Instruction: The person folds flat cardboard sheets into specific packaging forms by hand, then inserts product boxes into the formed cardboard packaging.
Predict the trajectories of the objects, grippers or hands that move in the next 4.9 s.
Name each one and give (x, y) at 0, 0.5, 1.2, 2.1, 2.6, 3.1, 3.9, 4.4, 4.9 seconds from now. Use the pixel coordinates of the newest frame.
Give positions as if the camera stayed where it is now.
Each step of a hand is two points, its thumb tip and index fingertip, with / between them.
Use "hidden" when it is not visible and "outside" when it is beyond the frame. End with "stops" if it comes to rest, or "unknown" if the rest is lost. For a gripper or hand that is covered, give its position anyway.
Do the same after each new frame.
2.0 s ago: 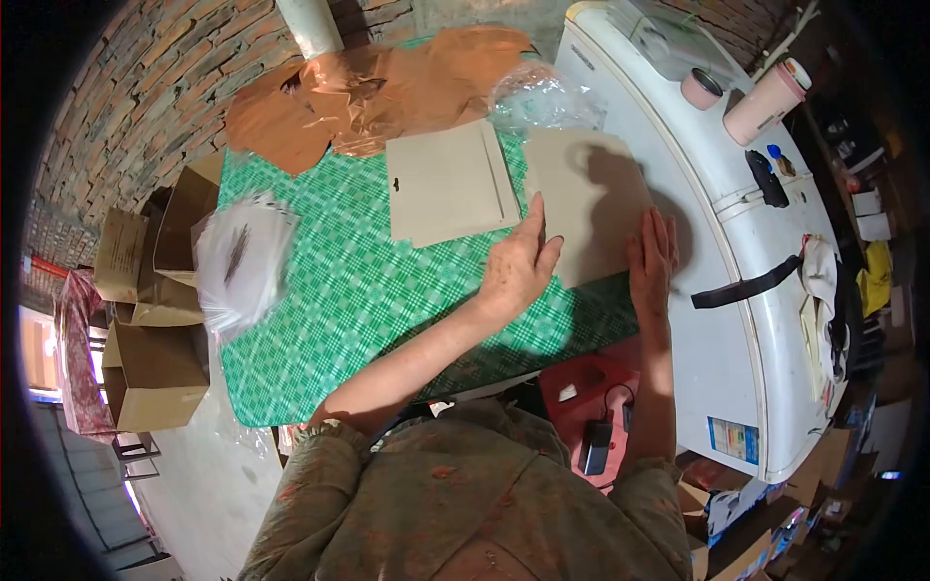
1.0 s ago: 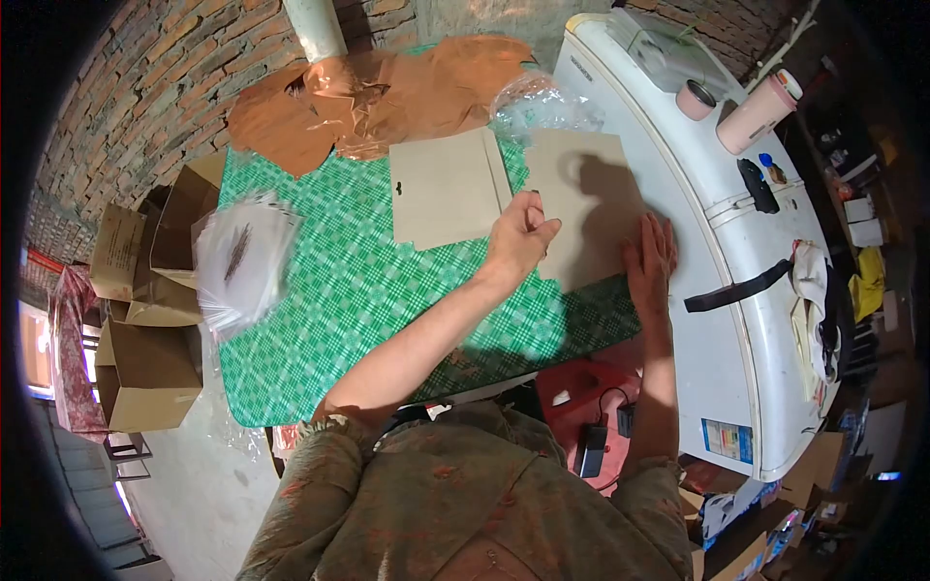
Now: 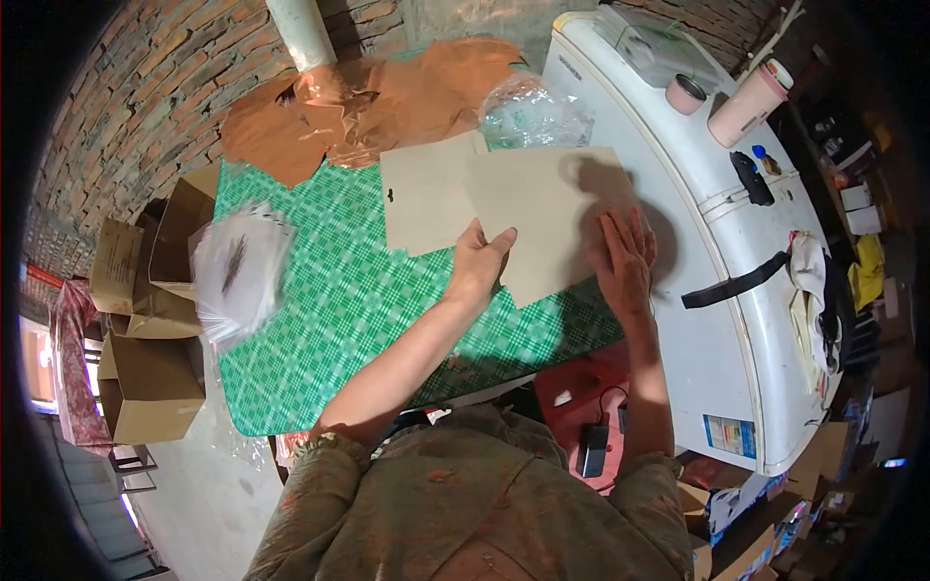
bunch of tan cardboard sheets: (549, 221) (459, 205) (341, 302) (352, 313) (383, 349) (356, 348) (355, 358) (302, 339) (312, 335)
left hand: (514, 231)/(512, 217) (423, 242)/(418, 217) (319, 337)/(295, 313) (328, 358)/(315, 328) (334, 392)/(332, 383) (328, 390)/(318, 361) (318, 378)/(322, 349) (273, 369)/(271, 341) (285, 360)/(279, 329)
right hand: (591, 248)/(606, 217) (589, 241)/(596, 209) (392, 290)/(381, 269) (413, 304)/(412, 305) (415, 317)/(409, 309) (413, 342)/(395, 323) (426, 348)/(421, 325) (403, 372)/(397, 320) (374, 467)/(364, 461)

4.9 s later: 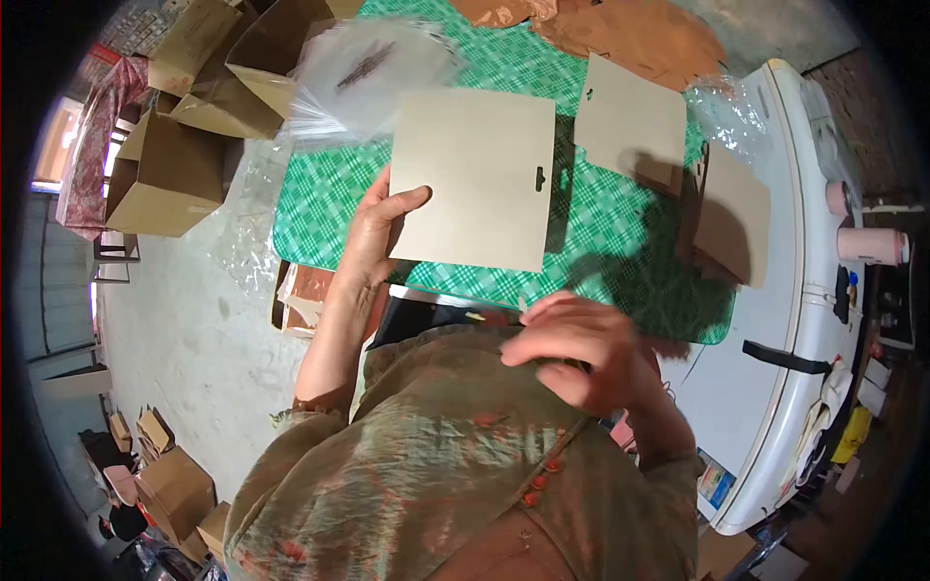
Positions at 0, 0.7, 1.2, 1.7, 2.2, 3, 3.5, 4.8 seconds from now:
bunch of tan cardboard sheets: (472, 179) (491, 170) (519, 253) (540, 224) (492, 241) (475, 250) (462, 267) (480, 283)
left hand: (427, 189)/(424, 152) (445, 196)/(443, 150) (476, 251)/(497, 227) (431, 226)/(461, 205) (466, 274)/(479, 273) (469, 273)/(468, 284) (469, 242)/(472, 286) (477, 259)/(466, 299)
right hand: (530, 372)/(522, 360) (667, 569)/(758, 576) (578, 234)/(598, 172) (613, 234)/(607, 218) (580, 253)/(570, 235) (446, 306)/(481, 226) (464, 293)/(471, 227) (540, 255)/(507, 222)

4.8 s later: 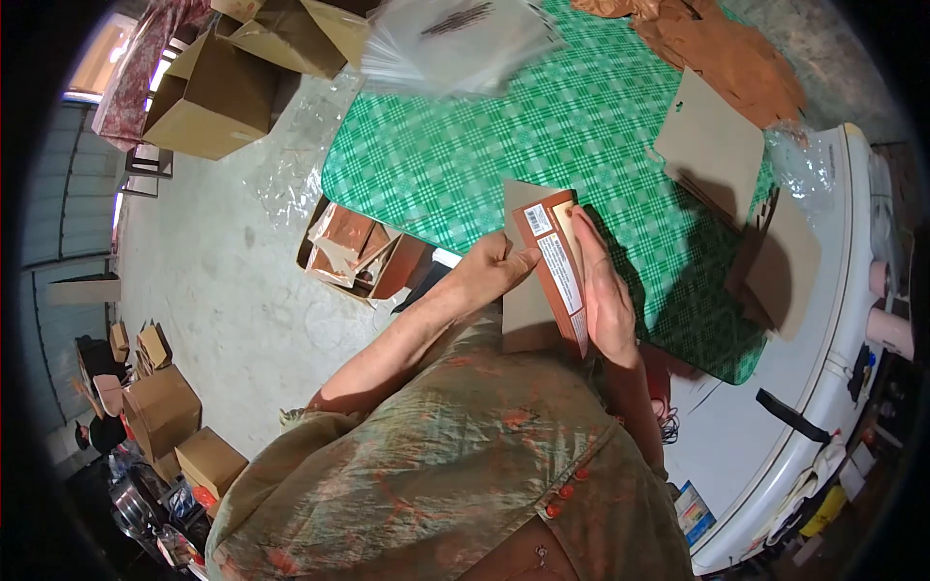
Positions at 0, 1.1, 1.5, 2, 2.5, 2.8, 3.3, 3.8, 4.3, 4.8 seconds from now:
bunch of tan cardboard sheets: (541, 270) (538, 263) (537, 271) (549, 274) (540, 272) (541, 258) (540, 262) (544, 260) (551, 264) (568, 260)
left hand: (542, 244)/(520, 283) (556, 251)/(546, 228) (538, 235)/(510, 267) (535, 239)/(527, 249) (569, 250)/(534, 205) (560, 260)/(528, 216) (559, 246)/(540, 207) (565, 251)/(540, 211) (577, 241)/(561, 201) (549, 216)/(550, 207)
right hand: (611, 257)/(581, 214) (534, 275)/(574, 212) (587, 277)/(601, 221) (615, 282)/(595, 229) (576, 281)/(593, 228) (552, 284)/(580, 226) (575, 278)/(594, 226) (555, 284)/(582, 227) (589, 295)/(608, 235) (642, 281)/(613, 239)

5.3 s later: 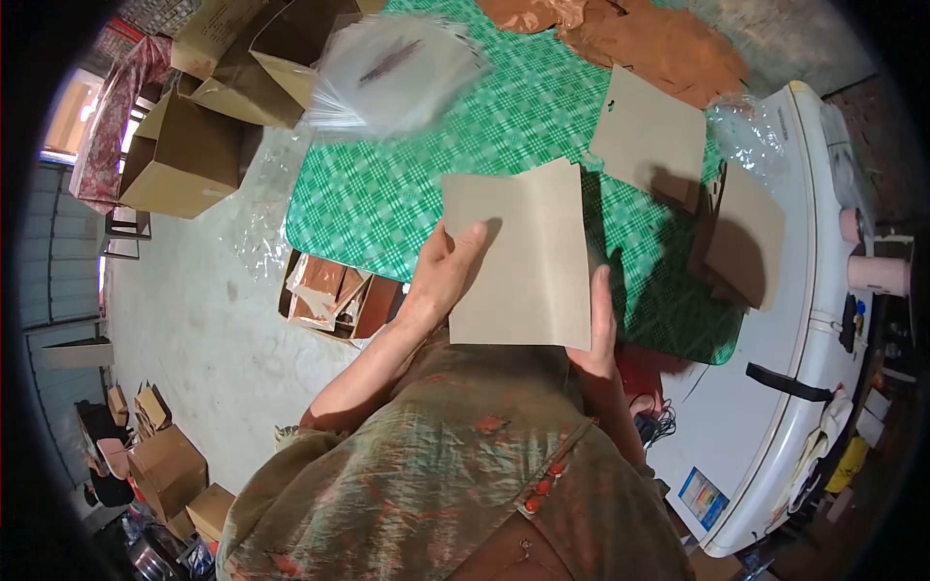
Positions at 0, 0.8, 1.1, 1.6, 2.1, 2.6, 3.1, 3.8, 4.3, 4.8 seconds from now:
bunch of tan cardboard sheets: (520, 259) (547, 256) (540, 289) (546, 215) (629, 125) (647, 142) (641, 136) stops
bunch of tan cardboard sheets: (745, 232) (745, 232) (745, 232) (745, 232) (745, 232) (745, 232) (739, 243) (735, 242) (717, 214) (537, 179)
left hand: (479, 220)/(481, 213) (478, 230)/(498, 215) (485, 255)/(523, 255) (508, 168)/(521, 168) (617, 87)/(594, 86) (611, 111)/(603, 72) (731, 248)/(718, 214) (719, 242)/(703, 240) (698, 218)/(698, 205) (496, 215)/(492, 186)
right hand: (605, 268)/(562, 241) (643, 262)/(599, 233) (621, 279)/(550, 253) (642, 198)/(634, 189) (671, 131)/(706, 135) (679, 162)/(722, 146) (758, 280)/(778, 278) (750, 283)/(769, 274) (759, 276)/(767, 260) (608, 216)/(592, 203)

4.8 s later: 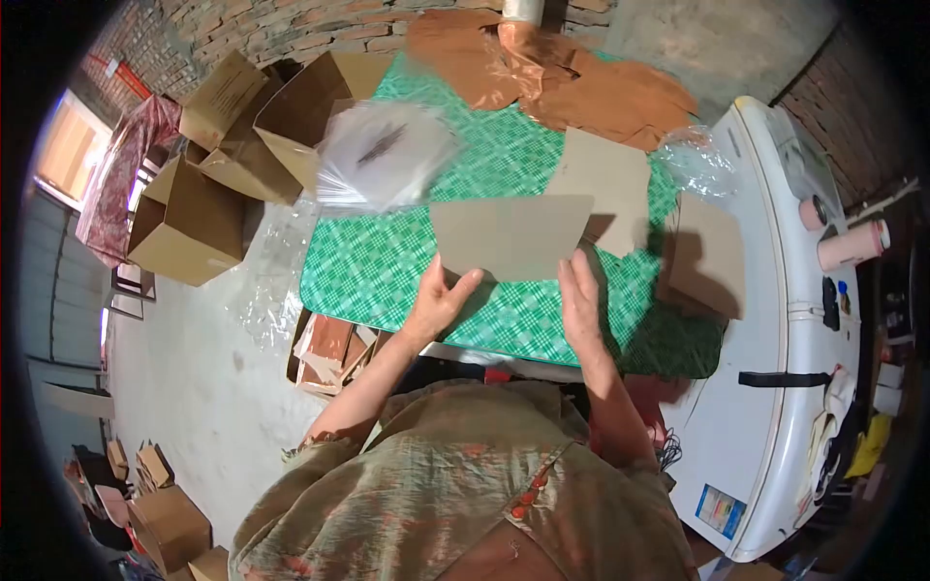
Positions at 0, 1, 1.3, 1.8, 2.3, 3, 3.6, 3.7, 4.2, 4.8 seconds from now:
bunch of tan cardboard sheets: (510, 237) (496, 285) (523, 317) (490, 309) (501, 318) (481, 296) (506, 264) (498, 258) (559, 241) (527, 258)
left hand: (478, 269)/(473, 246) (465, 288)/(464, 296) (487, 321)/(488, 308) (458, 286)/(468, 282) (470, 295)/(473, 295) (447, 278)/(453, 273) (483, 288)/(481, 274) (476, 290)/(478, 274) (433, 248)/(469, 246) (485, 290)/(493, 294)
right hand: (569, 257)/(556, 249) (554, 290)/(559, 290) (554, 296)/(555, 289) (548, 303)/(534, 297) (577, 295)/(536, 285) (562, 294)/(552, 284) (557, 267)/(548, 256) (558, 275)/(548, 272) (607, 285)/(589, 266) (554, 325)/(546, 304)

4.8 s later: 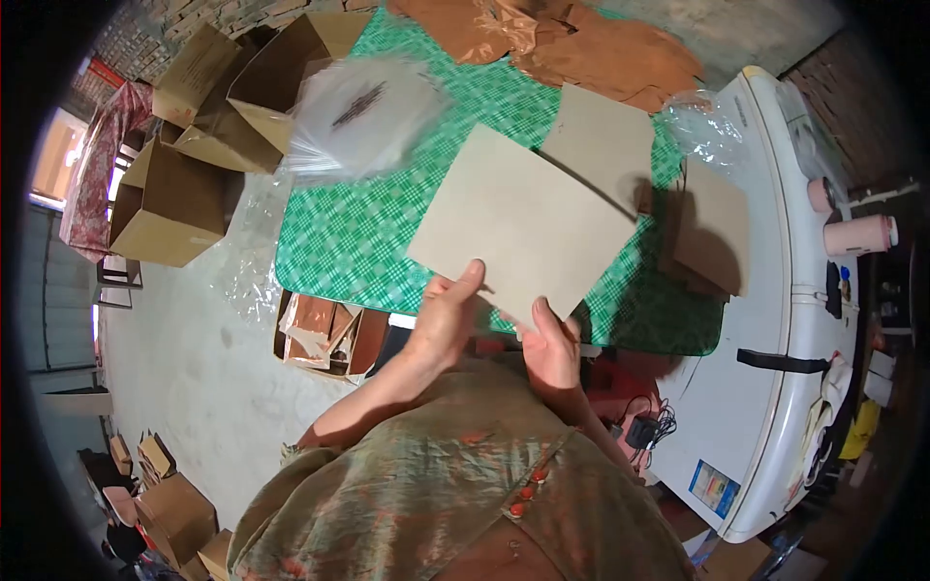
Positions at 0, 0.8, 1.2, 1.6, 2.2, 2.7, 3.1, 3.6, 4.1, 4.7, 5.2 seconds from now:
bunch of tan cardboard sheets: (520, 227) (512, 300) (516, 311) (513, 290) (515, 270) (498, 272) (506, 288) (526, 294) (536, 289) (517, 293) (513, 294)
left hand: (475, 264)/(483, 268) (462, 234)/(484, 256) (531, 318)/(531, 331) (483, 270)/(497, 266) (510, 284)/(513, 300) (505, 255)/(514, 281) (507, 256)/(512, 279) (508, 270)/(507, 288) (514, 269)/(509, 285) (542, 297)/(527, 287) (528, 294)/(521, 288)
right hand: (551, 302)/(541, 277) (569, 307)/(547, 305) (547, 286)/(523, 285) (586, 277)/(598, 294) (552, 260)/(561, 232) (508, 304)/(519, 257) (533, 319)/(523, 271) (569, 307)/(557, 267) (611, 285)/(591, 270) (547, 321)/(540, 297) (549, 315)/(548, 283)

